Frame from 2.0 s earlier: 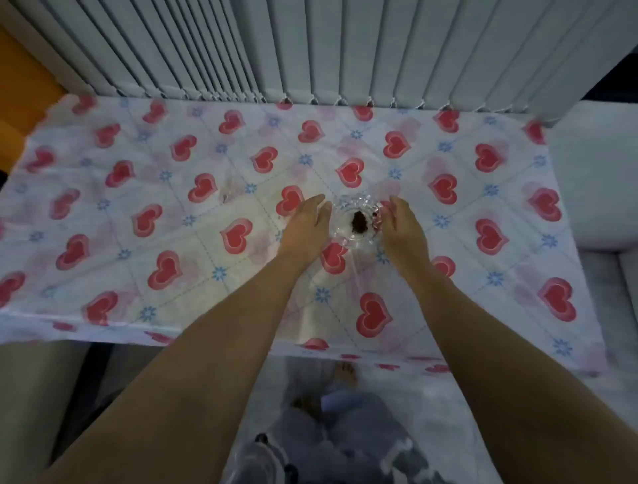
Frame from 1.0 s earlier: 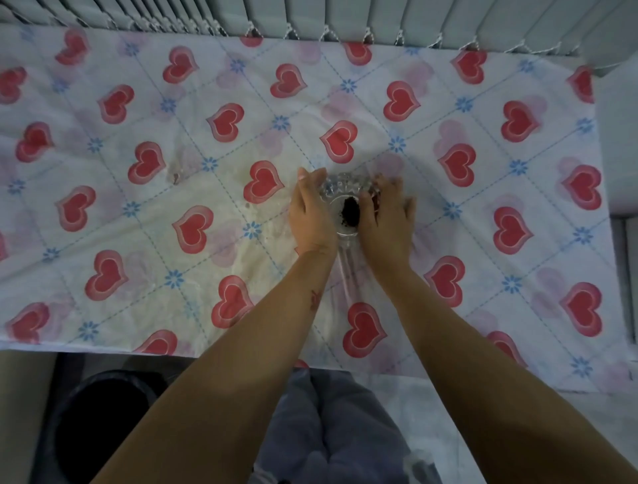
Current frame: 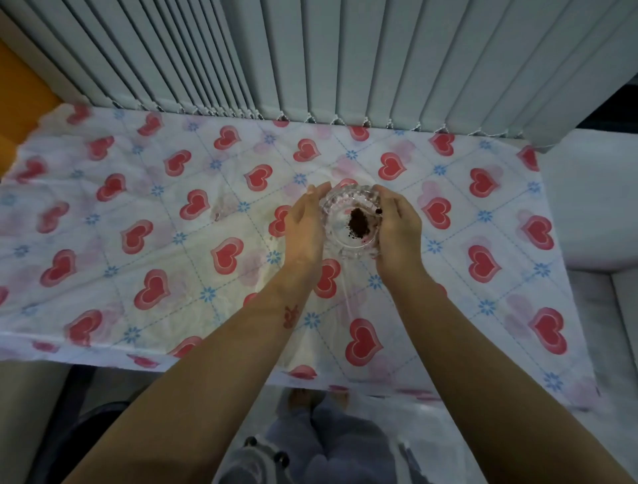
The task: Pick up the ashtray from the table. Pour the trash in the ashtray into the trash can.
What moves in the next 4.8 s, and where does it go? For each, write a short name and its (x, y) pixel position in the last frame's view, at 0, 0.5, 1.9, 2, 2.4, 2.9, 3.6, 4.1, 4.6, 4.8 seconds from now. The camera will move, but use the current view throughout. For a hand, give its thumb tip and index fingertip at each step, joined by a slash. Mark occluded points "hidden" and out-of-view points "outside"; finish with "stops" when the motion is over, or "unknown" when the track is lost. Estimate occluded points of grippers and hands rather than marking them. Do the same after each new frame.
clear glass ashtray: (352, 220) (328, 235) outside outside outside (95, 469) (110, 449) (118, 440) (115, 445) (123, 441)
black lined trash can: (92, 446) (92, 446) (92, 446) (92, 446) (92, 446) (92, 446) (110, 463) stops
left hand: (316, 186)/(336, 184) (292, 215)/(305, 204) outside outside outside outside outside outside stops
right hand: (380, 192)/(369, 188) (352, 206)/(338, 200) outside outside outside (83, 454)/(78, 458) (101, 435)/(95, 437) (101, 432)/(99, 430) (92, 443)/(94, 439) (99, 439)/(101, 434)

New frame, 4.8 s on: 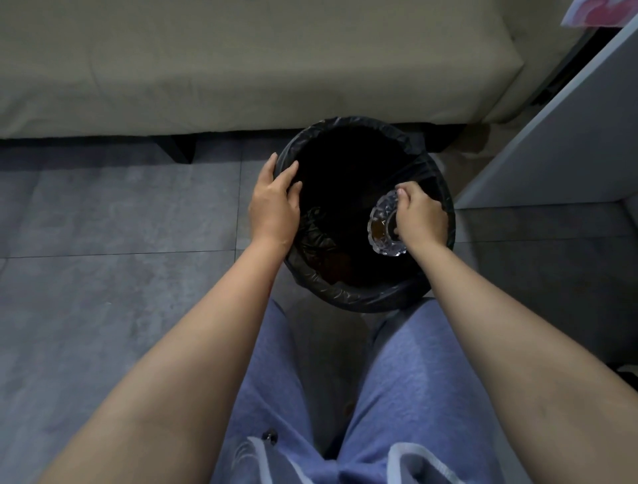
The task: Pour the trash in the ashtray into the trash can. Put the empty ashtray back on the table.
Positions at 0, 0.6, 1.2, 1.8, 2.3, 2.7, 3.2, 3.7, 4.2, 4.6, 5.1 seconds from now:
clear glass ashtray: (390, 223) (385, 222) (388, 226) (383, 219) (382, 230) (361, 219) (367, 202) hidden hidden hidden hidden
black lined trash can: (364, 214) (366, 215) (364, 216) (349, 217) (347, 208) stops
left hand: (296, 183)/(293, 164) (301, 184)/(295, 165) (300, 185)/(293, 166) (284, 203)/(270, 185) (292, 210)/(269, 183) (335, 185)/(323, 177) (323, 155)/(357, 162) unknown
right hand: (407, 188)/(401, 188) (401, 190)/(395, 187) (406, 198)/(400, 188) (410, 190)/(397, 185) (409, 199)/(398, 194) (395, 196)/(381, 193) (413, 177)/(392, 173) unknown

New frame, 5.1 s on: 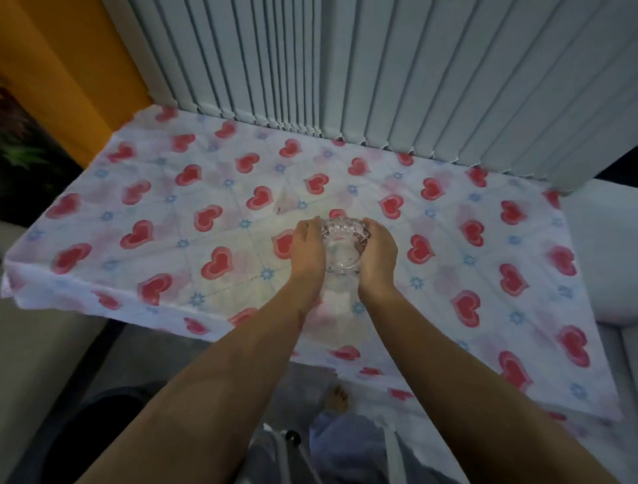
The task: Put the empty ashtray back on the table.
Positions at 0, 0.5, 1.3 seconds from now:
clear glass ashtray: (344, 245) (370, 209) (366, 201)
left hand: (319, 226)/(330, 233) (351, 188)/(357, 190) (351, 182)/(346, 180)
right hand: (367, 223)/(355, 221) (393, 198)/(384, 195) (389, 194)/(386, 192)

